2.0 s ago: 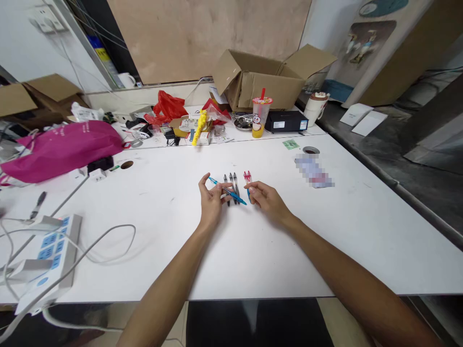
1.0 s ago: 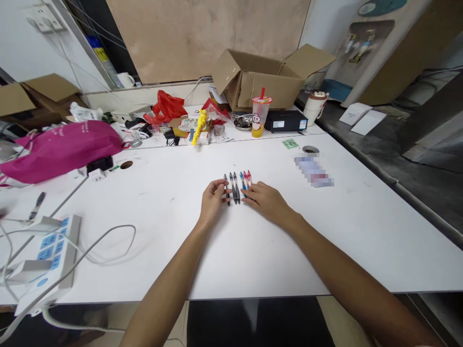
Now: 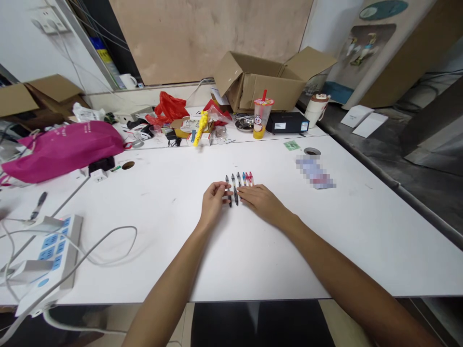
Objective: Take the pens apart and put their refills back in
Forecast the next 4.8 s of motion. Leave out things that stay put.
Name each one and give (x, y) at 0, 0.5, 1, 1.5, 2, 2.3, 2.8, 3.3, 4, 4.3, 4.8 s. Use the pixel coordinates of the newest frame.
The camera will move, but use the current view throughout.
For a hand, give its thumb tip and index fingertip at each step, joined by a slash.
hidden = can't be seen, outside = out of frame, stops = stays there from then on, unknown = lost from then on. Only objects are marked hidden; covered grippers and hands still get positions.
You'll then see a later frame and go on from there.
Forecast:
black pen with clear barrel: (239, 184) (248, 179) (233, 189) (235, 190) (233, 190) (234, 189) (236, 191) (230, 187) (229, 187) (216, 184) (221, 184)
left hand: (225, 185)/(227, 187) (224, 182)/(226, 182) (230, 183)/(229, 185) (234, 185)/(231, 187) (231, 183)/(230, 187) (229, 182)/(227, 187) (226, 182)/(235, 191) (216, 182)/(222, 186) (222, 179)/(221, 185) (211, 176)/(212, 183) (214, 177)/(216, 182)
right hand: (243, 200)/(234, 196) (254, 188)/(247, 182) (246, 195)/(245, 208) (244, 199)/(252, 212) (248, 194)/(245, 201) (249, 192)/(248, 190) (249, 196)/(245, 193) (255, 187)/(254, 183) (252, 189)/(250, 193) (254, 186)/(254, 191) (256, 187)/(254, 189)

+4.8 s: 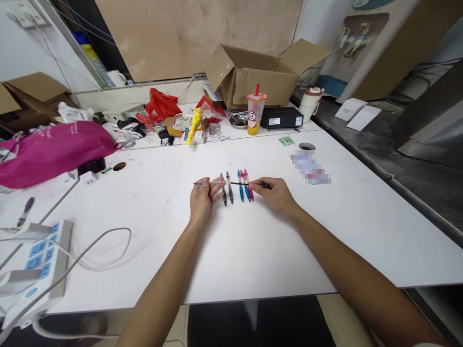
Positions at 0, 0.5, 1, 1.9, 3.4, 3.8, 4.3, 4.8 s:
black pen with clear barrel: (213, 183) (221, 186) (223, 186) (231, 190) (226, 191) (226, 192) (222, 195) (236, 183)
left hand: (207, 176)/(209, 181) (217, 179)/(218, 185) (215, 179)/(216, 184) (227, 183)/(225, 185) (224, 184)/(221, 187) (224, 184)/(219, 183) (218, 182)/(211, 176) (223, 185)/(221, 177)
right hand: (249, 185)/(248, 187) (254, 181)/(245, 183) (247, 192)/(245, 190) (244, 193)/(242, 192) (242, 194)/(245, 210) (241, 198)/(244, 211) (244, 197)/(238, 187) (238, 204)/(230, 194)

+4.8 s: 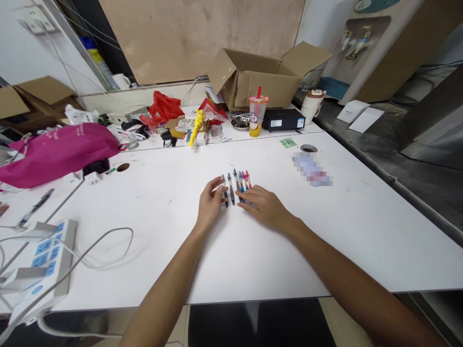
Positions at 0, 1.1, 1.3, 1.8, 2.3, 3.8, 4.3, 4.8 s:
left hand: (225, 186)/(222, 179) (240, 208)/(243, 195) (239, 205)/(243, 195) (240, 204)/(243, 195) (240, 204)/(245, 193) (216, 181)/(221, 181) (225, 183)/(225, 186) (223, 182)/(224, 188)
right hand: (239, 205)/(231, 195) (246, 201)/(238, 190) (245, 199)/(238, 191) (248, 202)/(241, 187) (248, 202)/(240, 191) (247, 194)/(237, 189) (246, 190)/(238, 197) (243, 195)/(240, 197)

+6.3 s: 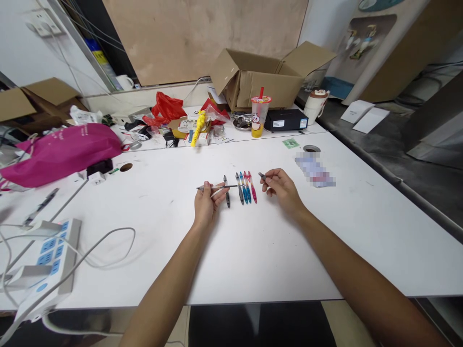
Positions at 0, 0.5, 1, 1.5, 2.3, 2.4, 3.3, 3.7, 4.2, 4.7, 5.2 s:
black pen with clear barrel: (218, 187) (223, 188) (209, 184) (221, 189) (231, 192) (235, 193) (232, 191) (230, 192) (230, 192) (229, 195) (226, 196)
left hand: (208, 180)/(213, 187) (217, 180)/(219, 187) (205, 178)/(210, 184) (218, 180)/(218, 186) (226, 183)/(225, 188) (230, 185)/(229, 188) (226, 184)/(224, 184) (228, 186)/(225, 182) (228, 185)/(225, 182) (225, 185)/(216, 178) (224, 184)/(212, 172)
right hand: (266, 177)/(266, 178) (249, 190)/(250, 195) (256, 184)/(256, 189) (259, 182)/(248, 187) (250, 198)/(242, 189) (247, 198)/(246, 195) (246, 197)/(246, 200) (246, 194)/(247, 209) (242, 199)/(242, 206) (249, 190)/(245, 193) (236, 223)/(226, 212)

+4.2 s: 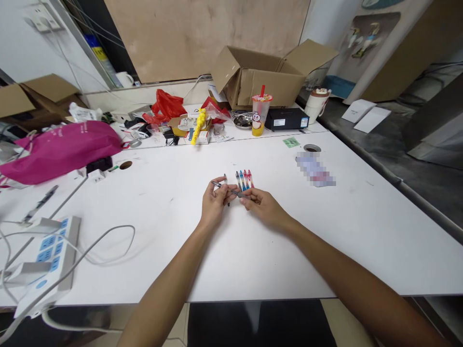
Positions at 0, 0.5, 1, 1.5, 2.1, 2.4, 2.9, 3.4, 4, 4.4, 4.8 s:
black pen with clear barrel: (226, 180) (226, 180) (226, 180) (222, 186) (216, 187) (223, 187) (235, 191) (249, 177) (244, 183) (236, 191) (233, 190)
left hand: (228, 184)/(225, 180) (225, 183)/(216, 176) (225, 182)/(212, 171) (228, 193)/(228, 196) (219, 184)/(217, 183) (230, 186)/(228, 186) (228, 184)/(225, 183) (232, 204)/(239, 180) (233, 191)/(232, 180) (228, 181)/(228, 185) (225, 182)/(222, 187)
right hand: (242, 197)/(242, 204) (249, 189)/(245, 191) (237, 222)/(226, 210) (237, 204)/(228, 197) (238, 204)/(232, 199) (239, 198)/(234, 199) (242, 200)/(244, 207) (253, 187)/(257, 196) (248, 192)/(248, 197) (243, 198)/(241, 198) (246, 193)/(244, 194)

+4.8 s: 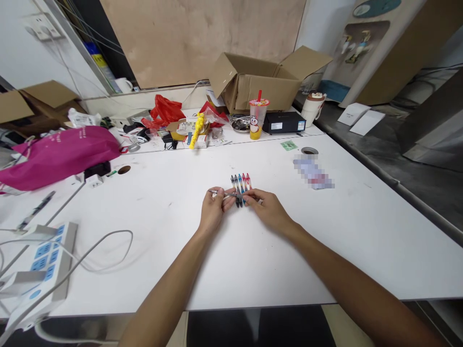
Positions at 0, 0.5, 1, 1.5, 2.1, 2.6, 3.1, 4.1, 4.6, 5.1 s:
black pen with clear barrel: (231, 194) (231, 195) (230, 194) (220, 190) (222, 191) (212, 189) (222, 191) (229, 194) stops
left hand: (223, 186)/(221, 191) (223, 186)/(227, 193) (221, 186)/(225, 192) (207, 185)/(213, 189) (213, 183)/(215, 189) (207, 181)/(209, 186) (216, 183)/(218, 189) (219, 184)/(220, 190) (225, 186)/(226, 191) (225, 186)/(224, 191)
right hand: (245, 197)/(242, 198) (245, 197)/(242, 196) (246, 197)/(241, 198) (258, 186)/(254, 186) (247, 195)/(246, 195) (252, 190)/(250, 194) (248, 193)/(248, 197) (250, 199)/(243, 195) (245, 200)/(244, 199) (245, 199)/(246, 204)

